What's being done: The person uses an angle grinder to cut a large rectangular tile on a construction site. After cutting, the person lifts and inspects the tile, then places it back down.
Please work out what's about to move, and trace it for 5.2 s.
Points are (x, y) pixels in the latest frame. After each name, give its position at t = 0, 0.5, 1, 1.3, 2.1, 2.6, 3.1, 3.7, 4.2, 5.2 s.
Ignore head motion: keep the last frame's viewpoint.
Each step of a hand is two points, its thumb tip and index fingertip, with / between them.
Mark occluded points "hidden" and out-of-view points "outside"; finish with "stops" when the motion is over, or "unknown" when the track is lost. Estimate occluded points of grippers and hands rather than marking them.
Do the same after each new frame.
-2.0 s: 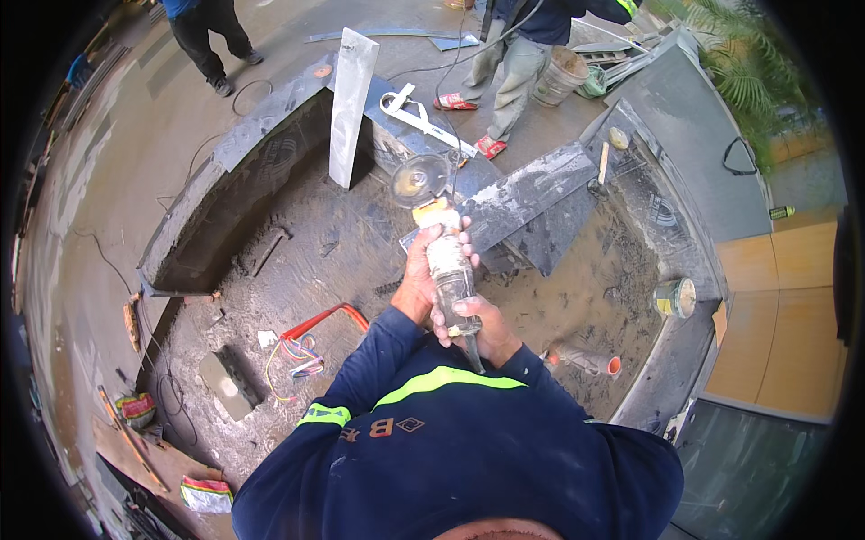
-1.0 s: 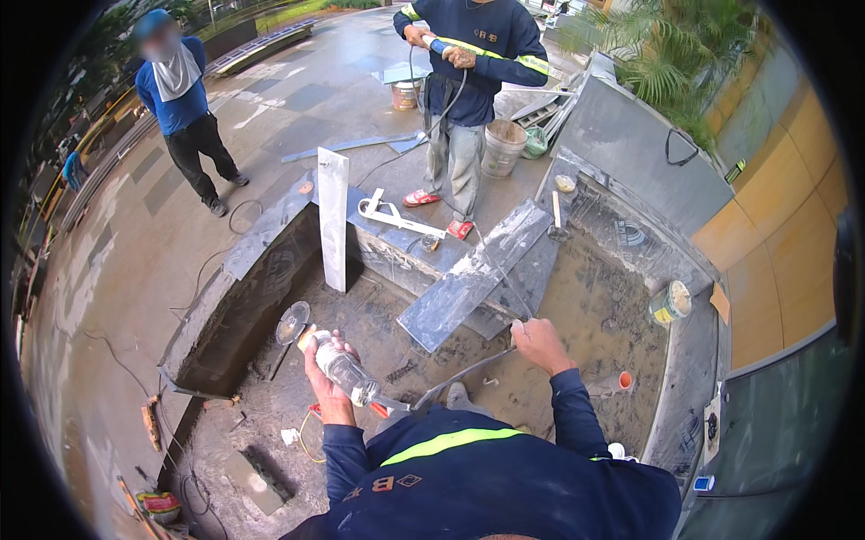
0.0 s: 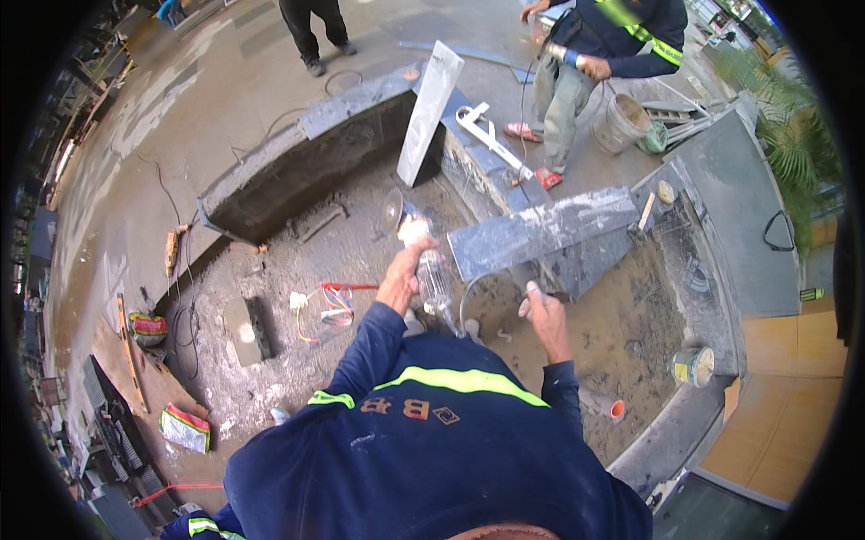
dusty corded angle grinder: (424, 256) (451, 260) (460, 275) (436, 282) (404, 265) (416, 299) (422, 304) (420, 271) (425, 265) (436, 276)
left hand: (433, 242)/(432, 245) (469, 256)/(463, 259) (454, 254)/(460, 254) (433, 260)/(435, 260) (404, 247)/(414, 251) (416, 276)/(424, 284) (421, 288)/(429, 292) (423, 261)/(425, 261) (428, 257)/(430, 257) (433, 267)/(442, 260)
right hand: (532, 286)/(524, 311) (457, 308)/(469, 287) (484, 301)/(477, 298) (583, 276)/(561, 299) (562, 311)/(566, 324) (529, 330)/(535, 343) (536, 345)/(540, 351) (518, 319)/(521, 326) (448, 315)/(460, 296) (446, 310)/(441, 285)

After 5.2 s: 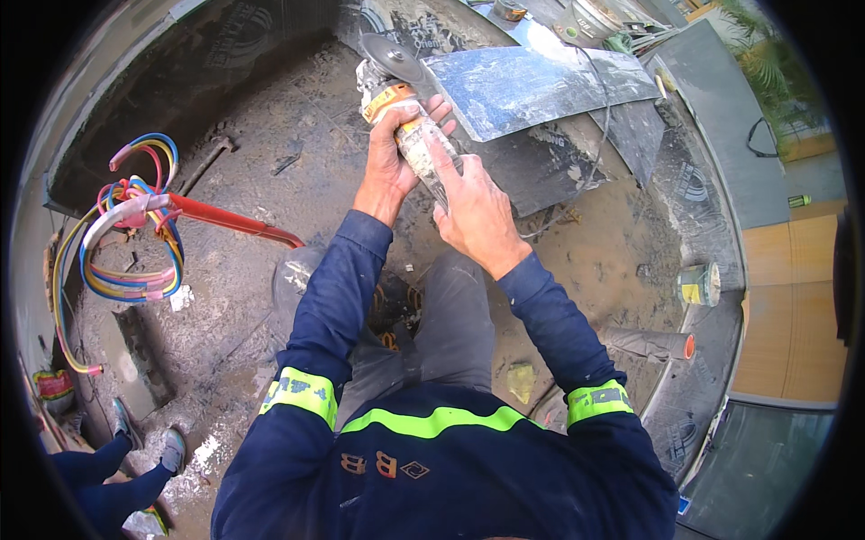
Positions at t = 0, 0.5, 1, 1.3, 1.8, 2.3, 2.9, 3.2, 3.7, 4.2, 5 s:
left hand: (403, 111)/(416, 103) (397, 93)/(420, 93) (399, 87)/(421, 91) (401, 86)/(420, 89) (401, 86)/(422, 86) (401, 85)/(420, 82) (401, 85)/(420, 85) (404, 82)/(417, 84) (407, 86)/(418, 86) (406, 93)/(416, 92) (411, 98)/(420, 96)
right hand: (443, 208)/(431, 138) (444, 194)/(422, 132) (443, 188)/(422, 126) (442, 188)/(425, 124) (442, 186)/(427, 124) (439, 185)/(426, 121) (438, 184)/(423, 121) (438, 183)/(424, 118) (440, 186)/(426, 121) (436, 192)/(427, 132) (438, 193)/(430, 128)

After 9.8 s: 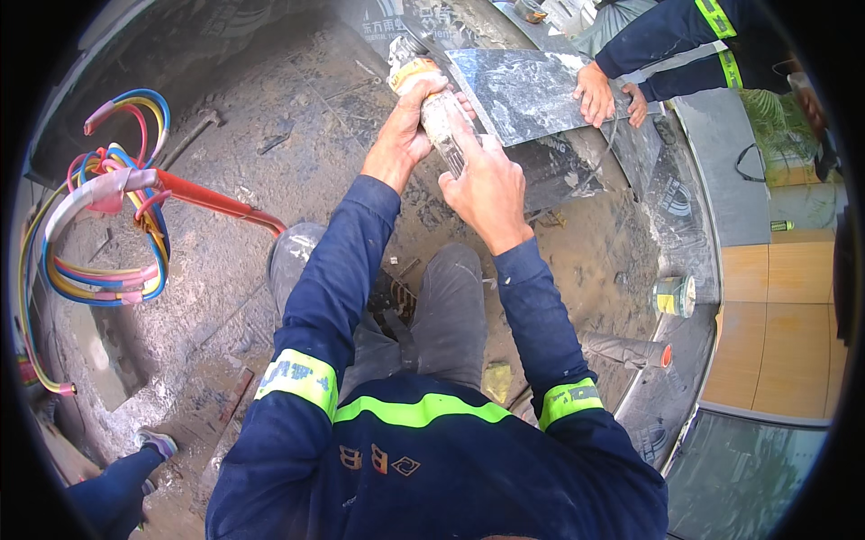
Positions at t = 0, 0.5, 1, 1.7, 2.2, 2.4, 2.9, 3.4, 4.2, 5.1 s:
dusty corded angle grinder: (434, 107) (438, 115) (440, 115) (438, 108) (442, 125) (440, 117) (437, 108) (444, 126) (434, 107) (442, 121)
left hand: (438, 82)/(448, 84) (443, 93)/(452, 93) (445, 92)/(455, 92) (442, 78)/(449, 80) (449, 102)/(458, 103) (445, 92)/(453, 95) (440, 77)/(451, 84) (453, 106)/(462, 108) (442, 82)/(452, 88) (448, 101)/(457, 99)
right hand: (453, 178)/(457, 111) (456, 192)/(463, 127) (456, 189)/(465, 126) (454, 176)/(461, 103) (463, 201)/(472, 135) (461, 189)/(467, 122) (452, 178)/(463, 109) (470, 203)/(480, 140) (458, 185)/(466, 112) (462, 197)/(473, 128)

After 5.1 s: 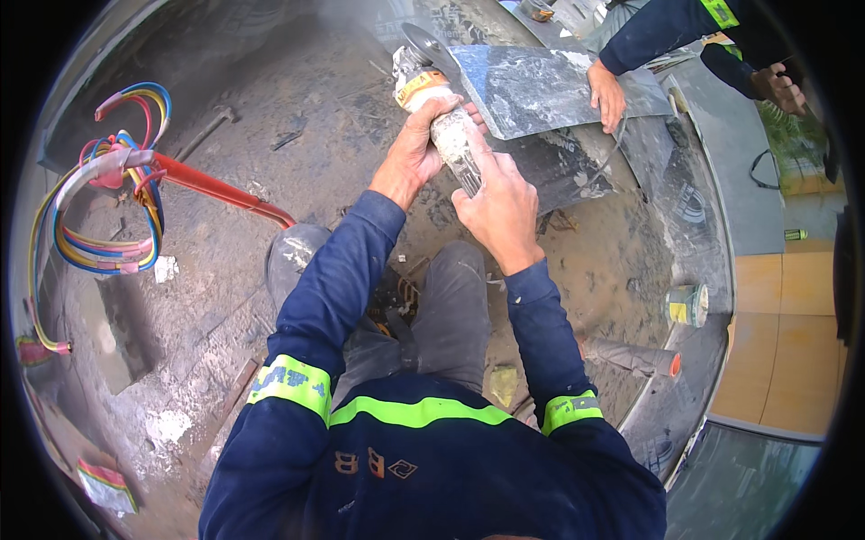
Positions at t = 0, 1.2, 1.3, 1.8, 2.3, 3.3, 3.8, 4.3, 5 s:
dusty corded angle grinder: (443, 119) (446, 127) (448, 129) (445, 121) (442, 108) (445, 119) (444, 110) (451, 138) (446, 115)
left hand: (449, 99)/(460, 97) (454, 106)/(463, 107) (456, 110)/(465, 110) (452, 99)/(463, 100) (446, 82)/(451, 80) (452, 96)/(460, 98) (453, 87)/(455, 83) (460, 116)/(468, 117) (461, 97)/(462, 94)
right hand: (463, 196)/(473, 126) (462, 204)/(476, 135) (463, 206)/(478, 137) (463, 195)/(477, 124) (460, 178)/(472, 108) (465, 192)/(474, 122) (464, 180)/(474, 111) (472, 211)/(484, 144) (474, 190)/(482, 120)

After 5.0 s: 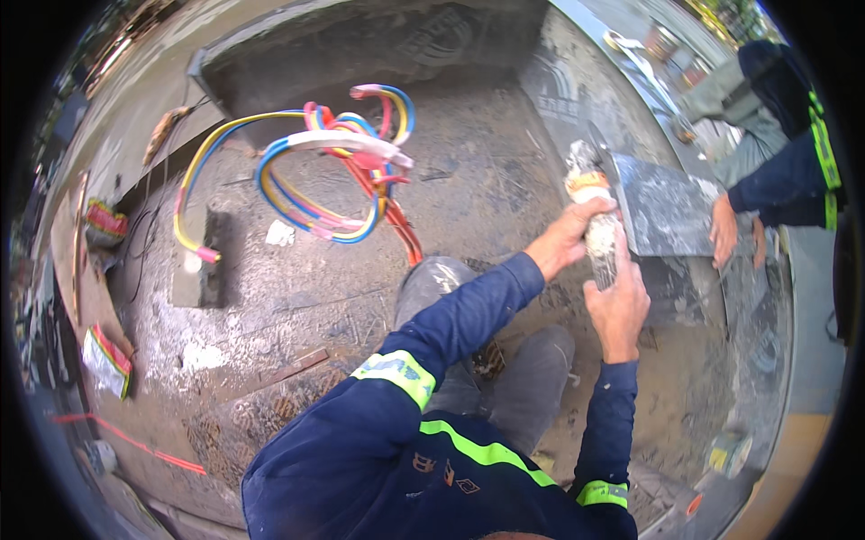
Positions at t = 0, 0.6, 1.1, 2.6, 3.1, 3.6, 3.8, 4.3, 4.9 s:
dusty corded angle grinder: (595, 213) (593, 209) (594, 225) (592, 223) (593, 224) (592, 212) (594, 218) (594, 232) (594, 217)
left hand: (610, 202)/(611, 199) (606, 196)/(608, 189) (608, 216)/(612, 214) (605, 211)/(611, 208) (604, 212)/(607, 211) (604, 197)/(606, 190) (604, 203)/(607, 198) (606, 222)/(609, 221) (606, 199)/(605, 194)
right hand: (597, 286)/(623, 228) (592, 278)/(617, 221) (592, 296)/(619, 243) (588, 294)/(618, 241) (588, 293)/(618, 242) (587, 278)/(616, 228) (589, 285)/(618, 235) (586, 302)/(619, 253) (589, 280)/(619, 227)

